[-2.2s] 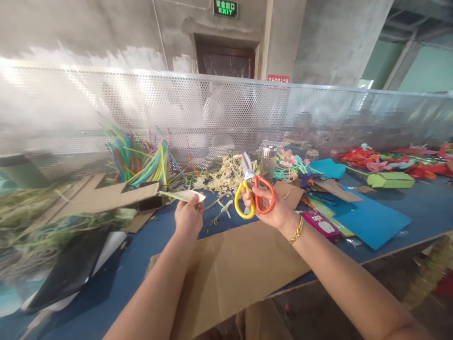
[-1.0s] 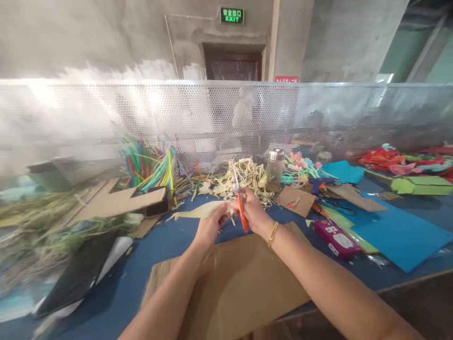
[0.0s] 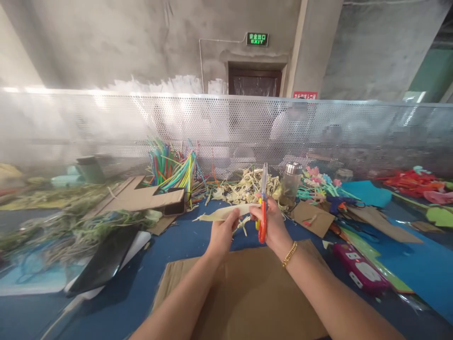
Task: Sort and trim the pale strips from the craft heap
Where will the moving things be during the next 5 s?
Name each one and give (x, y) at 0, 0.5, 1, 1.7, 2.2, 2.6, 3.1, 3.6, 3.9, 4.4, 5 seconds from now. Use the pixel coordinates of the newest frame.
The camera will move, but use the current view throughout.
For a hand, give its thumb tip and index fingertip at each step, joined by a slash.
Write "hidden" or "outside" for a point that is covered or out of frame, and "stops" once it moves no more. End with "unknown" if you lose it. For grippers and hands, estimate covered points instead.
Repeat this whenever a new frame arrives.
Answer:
red and yellow scissors: (263, 206) (244, 225) (241, 226) (241, 223) (253, 210) (262, 204) (261, 212) (248, 226) (245, 223) (245, 222) (255, 213)
pale corn husk strip: (228, 212) (197, 203) (209, 206) (205, 208) (229, 215) (247, 214) (243, 210) (208, 193) (221, 198) (221, 202) (221, 205)
left hand: (240, 209)/(239, 221) (206, 199)/(208, 207) (221, 202)/(221, 213) (219, 200)/(220, 206) (249, 224)/(247, 224) (249, 228)/(246, 230) (240, 210)/(238, 215) (208, 196)/(205, 201) (223, 200)/(217, 209) (225, 201)/(220, 208) (224, 201)/(221, 205)
right hand: (248, 207)/(255, 197) (233, 233)/(234, 220) (228, 233)/(229, 225) (230, 229)/(234, 225) (241, 221)/(246, 201) (249, 209)/(255, 199) (245, 209)/(252, 202) (239, 239)/(239, 220) (235, 233)/(237, 224) (235, 233)/(239, 227) (245, 219)/(248, 213)

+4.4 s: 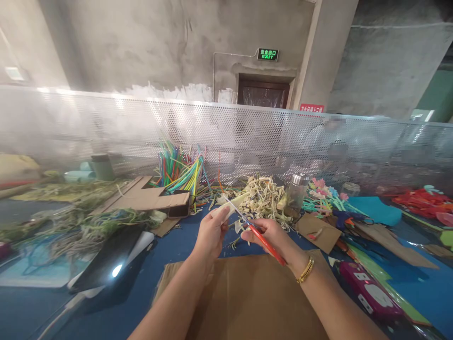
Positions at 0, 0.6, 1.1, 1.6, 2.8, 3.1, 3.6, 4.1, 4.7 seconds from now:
red and yellow scissors: (253, 230) (261, 222) (278, 226) (291, 231) stops
pale corn husk strip: (228, 208) (228, 211) (227, 212) (246, 218) (247, 217) (248, 215) (246, 215) stops
left hand: (232, 207)/(226, 214) (231, 207)/(227, 211) (230, 208)/(226, 210) (245, 217)/(239, 223) (249, 218)/(247, 222) (252, 222)/(249, 219) (249, 220)/(244, 220) (250, 222)/(245, 221) (246, 220)/(240, 223)
right hand: (241, 241)/(245, 235) (251, 227)/(254, 221) (280, 229)/(281, 221) (241, 224)/(245, 221) (247, 226)/(250, 228) (250, 223)/(250, 224) (248, 222)/(252, 223) (250, 224)/(254, 220) (247, 225)/(246, 225)

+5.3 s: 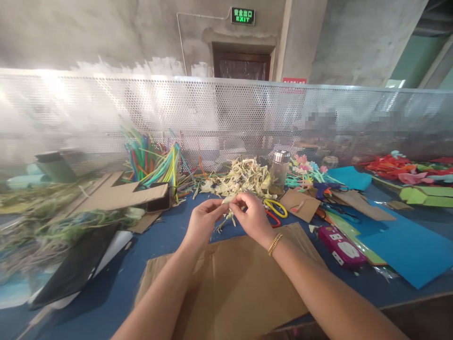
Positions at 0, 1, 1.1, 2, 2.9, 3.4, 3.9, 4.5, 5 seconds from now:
pale corn husk strip: (229, 200) (226, 202) (226, 202) (228, 203) (228, 206) (244, 199) (233, 195) stops
small twisted husk stem: (226, 219) (226, 219) (226, 219) (226, 219) (226, 219) (233, 215) (224, 205) stops
left hand: (231, 206)/(228, 206) (227, 203)/(225, 205) (228, 203)/(227, 204) (226, 205)/(225, 204) (230, 210)/(226, 206) (232, 221)/(229, 223) (233, 211)/(230, 206) (232, 207)/(228, 204) (233, 206)/(231, 204)
right hand: (232, 206)/(233, 208) (231, 205)/(231, 208) (232, 204)/(232, 206) (231, 204)/(231, 203) (231, 210)/(230, 210) (244, 199)/(243, 199) (234, 200)/(235, 200) (233, 202)/(234, 203) (234, 204)/(234, 204)

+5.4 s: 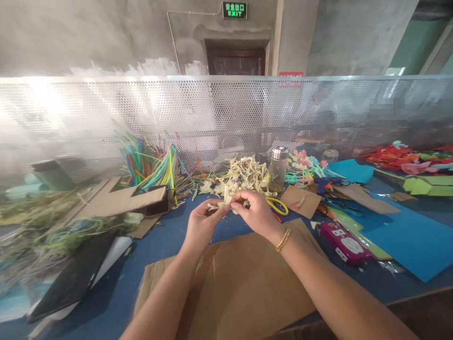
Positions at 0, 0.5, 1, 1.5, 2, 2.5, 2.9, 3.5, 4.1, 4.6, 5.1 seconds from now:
small twisted husk stem: (220, 205) (217, 207) (227, 217) (232, 220) (230, 222) (225, 226) (227, 225) (225, 212) (224, 209) (223, 212) (218, 210)
left hand: (230, 206)/(226, 207) (229, 206)/(226, 208) (231, 205)/(227, 207) (230, 207)/(227, 207) (234, 209)/(230, 213) (230, 212)/(228, 217) (233, 211)/(229, 215) (229, 213)/(228, 206) (233, 208)/(228, 215) (232, 208)/(226, 217) (231, 209)/(231, 214)
right hand: (233, 205)/(230, 207) (231, 206)/(229, 203) (232, 204)/(234, 207) (233, 206)/(234, 208) (233, 205)/(234, 209) (228, 208)/(230, 210) (229, 206)/(233, 210) (231, 198)/(236, 205) (232, 201)/(236, 207) (230, 202)/(235, 209) (239, 163)/(242, 165)

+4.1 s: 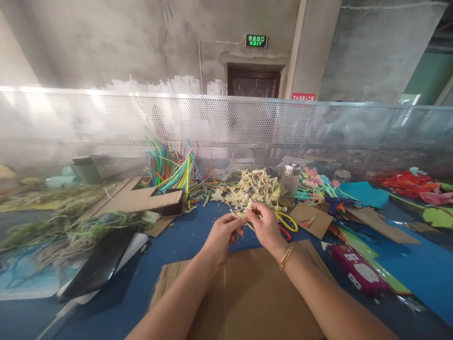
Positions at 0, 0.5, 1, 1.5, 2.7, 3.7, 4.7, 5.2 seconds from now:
pale corn husk strip: (248, 209) (247, 210) (245, 212) (248, 211) (257, 220) (241, 209) (198, 191) (214, 193)
small twisted husk stem: (239, 217) (238, 220) (234, 218) (237, 217) (248, 225) (230, 212) (196, 200) (209, 201)
thin blue twist tie: hidden hidden hidden hidden (238, 148) hidden (240, 172) (217, 192)
left hand: (248, 218)/(241, 224) (247, 218)/(239, 226) (246, 218)/(245, 223) (245, 216)/(247, 221) (256, 225)/(256, 231) (238, 210)/(237, 210) (202, 196)/(199, 201) (216, 199)/(216, 198)
right hand: (246, 211)/(250, 217) (245, 212)/(249, 219) (255, 175)/(257, 177) (239, 180)/(238, 181) (236, 141)/(238, 146) (219, 174)/(214, 178) (245, 172)/(248, 174) (221, 191)/(222, 192)

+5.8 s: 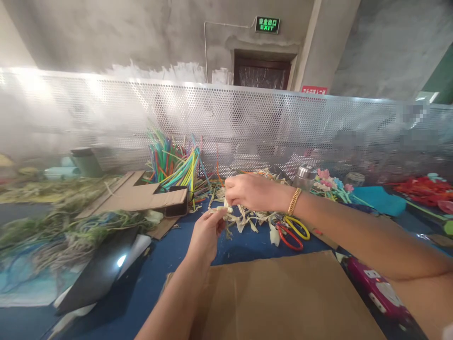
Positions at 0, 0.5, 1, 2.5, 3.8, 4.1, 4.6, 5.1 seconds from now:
pale corn husk strip: (226, 203) (240, 207) (229, 201) (241, 203) (225, 200) (218, 197) stops
small twisted husk stem: (219, 211) (227, 213) (219, 208) (229, 211) (216, 209) (209, 206) stops
thin blue twist tie: (232, 203) (234, 208) (230, 206) (240, 210) (225, 205) (217, 202) stops
left hand: (229, 209)/(225, 213) (241, 214)/(238, 214) (229, 209)/(225, 211) (238, 214)/(236, 215) (225, 209)/(219, 211) (219, 206)/(212, 208) stops
right hand: (232, 200)/(236, 206) (233, 208)/(234, 205) (229, 215)/(235, 212) (238, 206)/(240, 207) (238, 206)/(237, 210) (262, 190)/(263, 194) (253, 194)/(247, 188) (217, 204)/(215, 203)

